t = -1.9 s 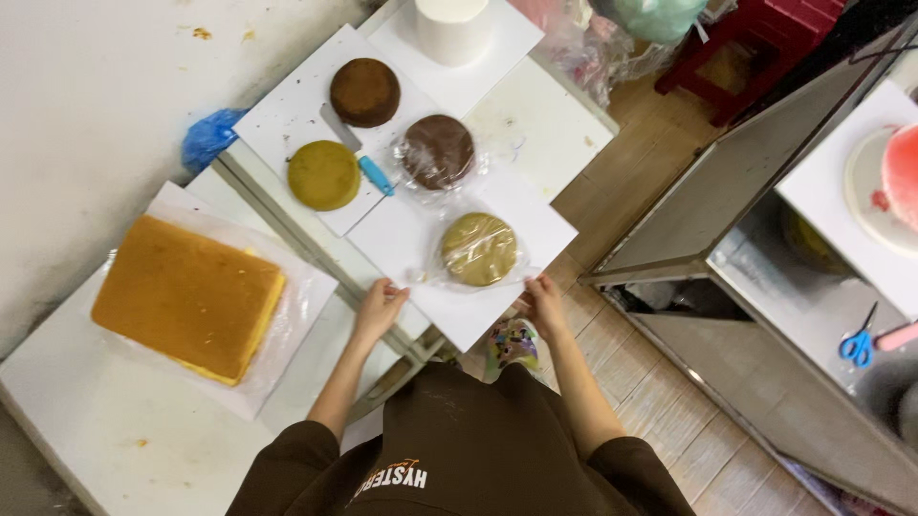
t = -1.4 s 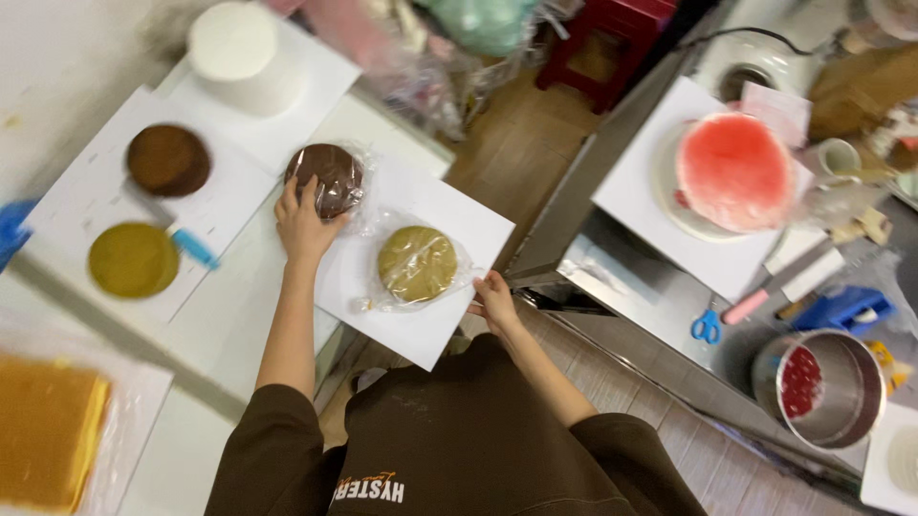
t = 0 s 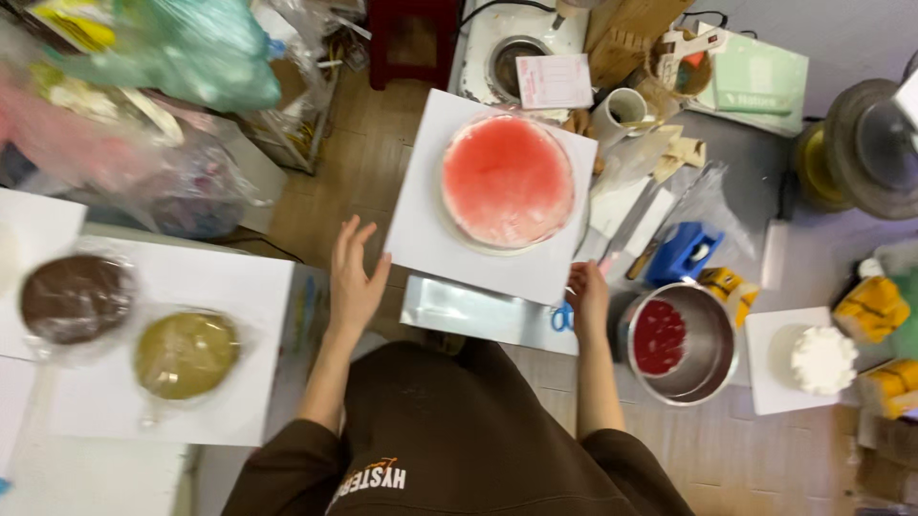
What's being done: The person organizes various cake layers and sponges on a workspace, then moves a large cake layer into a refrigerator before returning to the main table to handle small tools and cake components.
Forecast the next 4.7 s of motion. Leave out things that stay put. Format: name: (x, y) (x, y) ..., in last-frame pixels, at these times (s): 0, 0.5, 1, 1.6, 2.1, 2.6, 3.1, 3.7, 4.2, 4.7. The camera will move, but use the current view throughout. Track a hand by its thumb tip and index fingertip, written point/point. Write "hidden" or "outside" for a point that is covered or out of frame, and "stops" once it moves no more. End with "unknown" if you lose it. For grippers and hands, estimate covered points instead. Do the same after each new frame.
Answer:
red-glazed cake on square white board: (506, 182) (506, 180) (516, 179) (518, 168) (513, 168) (520, 151) (526, 141) (529, 137) (521, 132) (506, 143)
left hand: (386, 256)/(370, 227) (421, 190)/(405, 176) (422, 180)/(410, 174) (426, 163)/(417, 162) (426, 164)/(418, 163) (416, 176)/(409, 171) (441, 192)/(429, 180) (441, 201)/(429, 187) (456, 206)/(450, 178) (490, 274)/(491, 252)
right hand: (595, 263)/(577, 270) (609, 171)/(604, 164) (603, 149)/(600, 141) (617, 141)/(614, 132) (606, 143)/(604, 135) (629, 167)/(632, 153) (649, 167)/(640, 157) (658, 178)/(649, 172) (642, 182)/(636, 173) (599, 184)/(614, 153)

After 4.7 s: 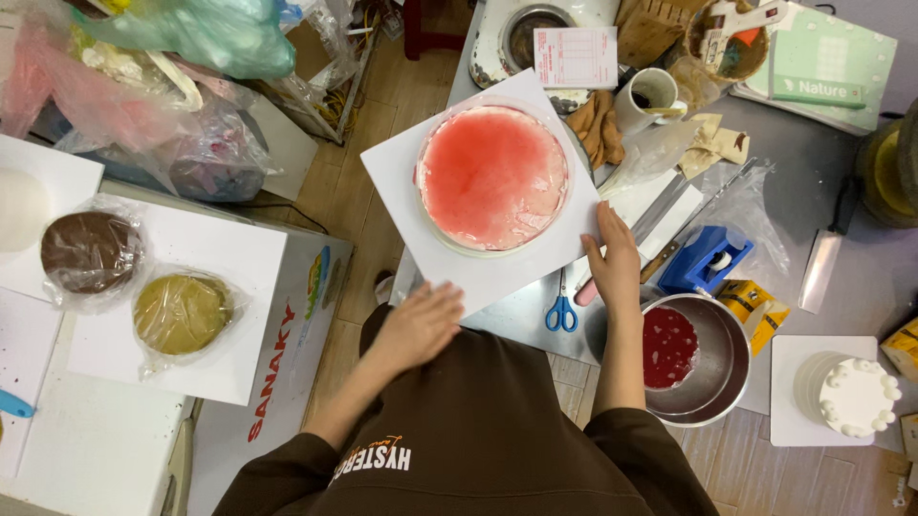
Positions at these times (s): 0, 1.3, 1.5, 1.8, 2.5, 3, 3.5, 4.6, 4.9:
red-glazed cake on square white board: (492, 178) (477, 158) (478, 155) (478, 155) (485, 143) (499, 148) (489, 149) (500, 165) (504, 150)
piping bag with white cream: (638, 165) (619, 157) (619, 164) (725, 155) (734, 172) stops
left hand: (454, 326)/(458, 302) (489, 306)/(501, 295) (493, 303)/(504, 293) (494, 297)/(506, 288) (397, 226)/(390, 202) (384, 223)/(368, 194) (390, 219)/(370, 187) (319, 329)/(309, 293) (322, 365)/(317, 328)
right hand: (585, 236)/(605, 204) (605, 163)/(617, 193) (622, 161)/(626, 181) (731, 144)/(738, 156) (561, 249)/(560, 245) (577, 231)/(568, 236) (571, 267)/(569, 271) (556, 295)/(542, 299) (464, 334)/(460, 332)

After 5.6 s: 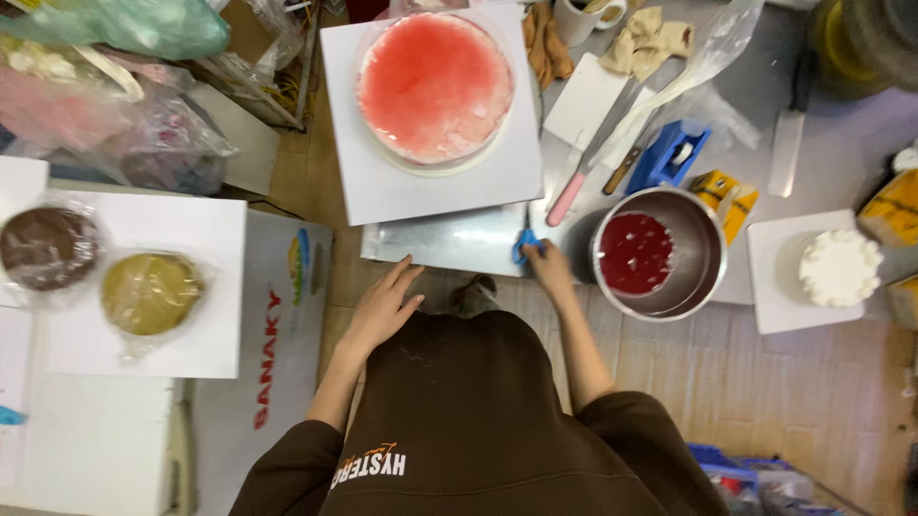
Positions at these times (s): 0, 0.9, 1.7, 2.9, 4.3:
blue-handled scissors: (526, 241) (512, 258) (604, 243) (425, 276) (600, 43)
left hand: (419, 297)/(416, 266) (506, 274)/(507, 275) (545, 336)/(543, 296) (355, 383)/(377, 278) (473, 234)/(473, 208)
right hand: (523, 246)/(534, 248) (552, 245)/(517, 270) (597, 267)/(581, 280) (404, 309)/(390, 310) (595, 30)/(582, 43)

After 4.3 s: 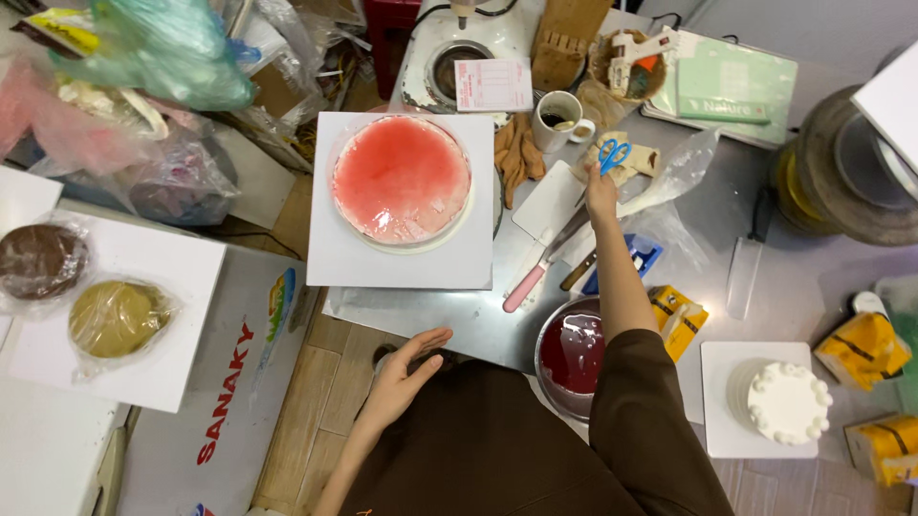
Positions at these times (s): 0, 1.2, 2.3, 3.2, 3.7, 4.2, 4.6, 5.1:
blue-handled scissors: (608, 162) (396, 438) (315, 485) (279, 496) (284, 451) (281, 457) (276, 456) (282, 461)
crumpled beige tissue: (640, 159) (445, 317) (401, 389) (354, 354) (384, 358) (400, 347) (375, 335) (386, 347)
left hand: (440, 360)/(446, 331) (342, 408)/(320, 394) (235, 481)/(200, 472) (210, 470)/(192, 422) (219, 490)/(209, 426) (239, 482)/(227, 415) (199, 473)/(159, 418) (206, 470)/(179, 451)
right hand: (597, 159)/(587, 165) (376, 453)/(379, 455) (302, 492)/(321, 484) (287, 493)/(293, 485) (281, 463)/(290, 460) (267, 477)/(274, 455) (273, 480)/(284, 480) (289, 485)/(304, 482)

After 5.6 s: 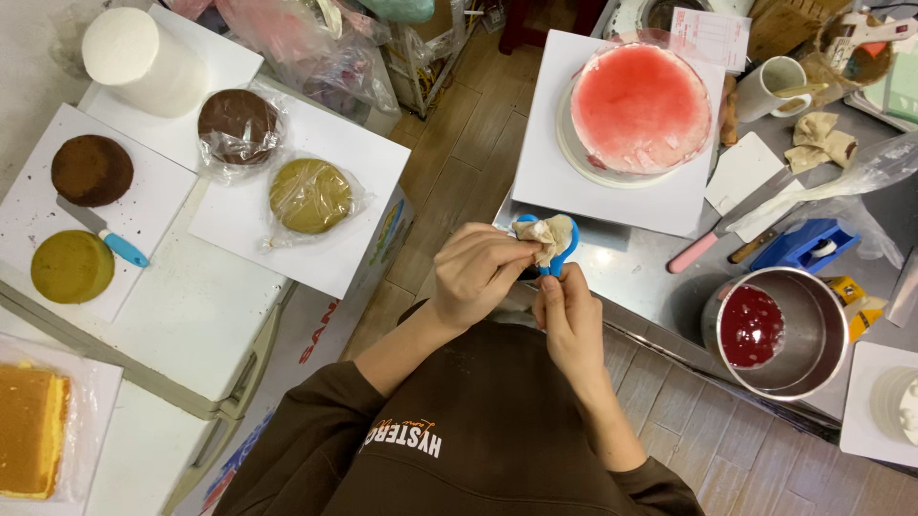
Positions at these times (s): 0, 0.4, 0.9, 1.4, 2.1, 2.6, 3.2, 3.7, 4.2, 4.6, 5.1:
blue-handled scissors: (552, 258) (614, 253) (801, 298) (809, 353) (777, 350) (752, 324) (711, 295) (726, 303) (791, 269) (871, 345) (825, 326)
crumpled beige tissue: (542, 235) (614, 158) (642, 248) (699, 239) (736, 293) (674, 282) (602, 213) (696, 238) (772, 216) stops
left hand: (532, 251)/(529, 246) (566, 186)/(556, 181) (611, 244)/(614, 233) (672, 233)/(678, 229) (715, 292)/(719, 287) (649, 276)/(649, 274) (580, 212)/(578, 207) (670, 236)/(665, 234) (577, 228)/(572, 198) stops
right hand: (549, 276)/(544, 287) (635, 269)/(622, 280) (853, 315)/(834, 321) (869, 364)/(850, 368) (851, 361)/(830, 366) (821, 334)/(805, 343) (772, 306)/(763, 315) (782, 310)/(767, 316) (834, 281)/(818, 279) (881, 346)/(904, 342) (910, 333)/outside

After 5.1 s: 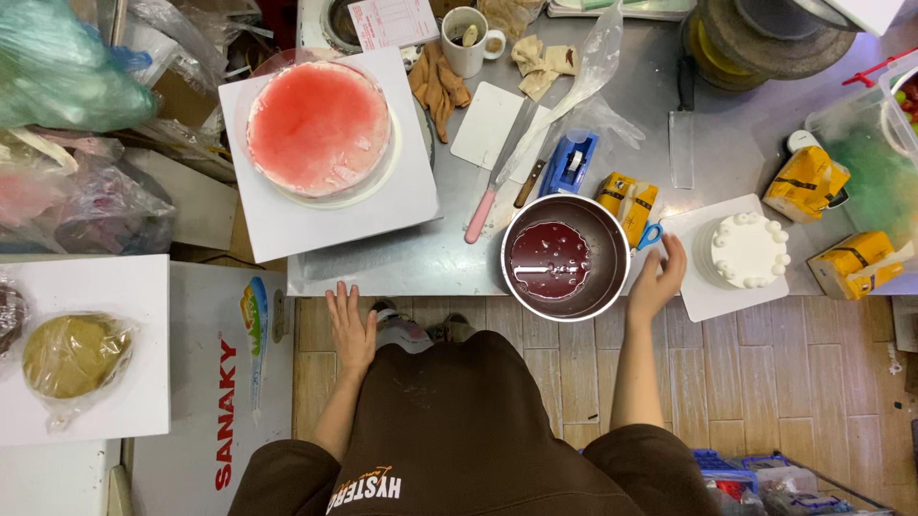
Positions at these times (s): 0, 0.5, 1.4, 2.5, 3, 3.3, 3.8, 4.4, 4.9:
crumpled stained beige tissue: (542, 66) (542, 66) (542, 66) (476, 58) (471, 52) (460, 34) (449, 28) (472, 47) (449, 14)
blue tape dispenser: (569, 163) (567, 174) (595, 140) (563, 57) stops
left hand: (373, 310)/(352, 286) (373, 316)/(354, 292) (369, 324)/(358, 298) (136, 211)/(126, 202) (144, 156)/(136, 149) (146, 150)/(143, 144) (153, 150)/(165, 141) (155, 139)/(170, 132) (158, 147)/(171, 138)
right hand: (649, 250)/(663, 233) (551, 178)/(599, 147) (587, 127)/(635, 85) (518, 69)/(514, 68) (503, 59)/(511, 65) (496, 43)/(505, 36) (473, 73)/(477, 73) (506, 86)/(506, 81) (481, 61)/(480, 55)

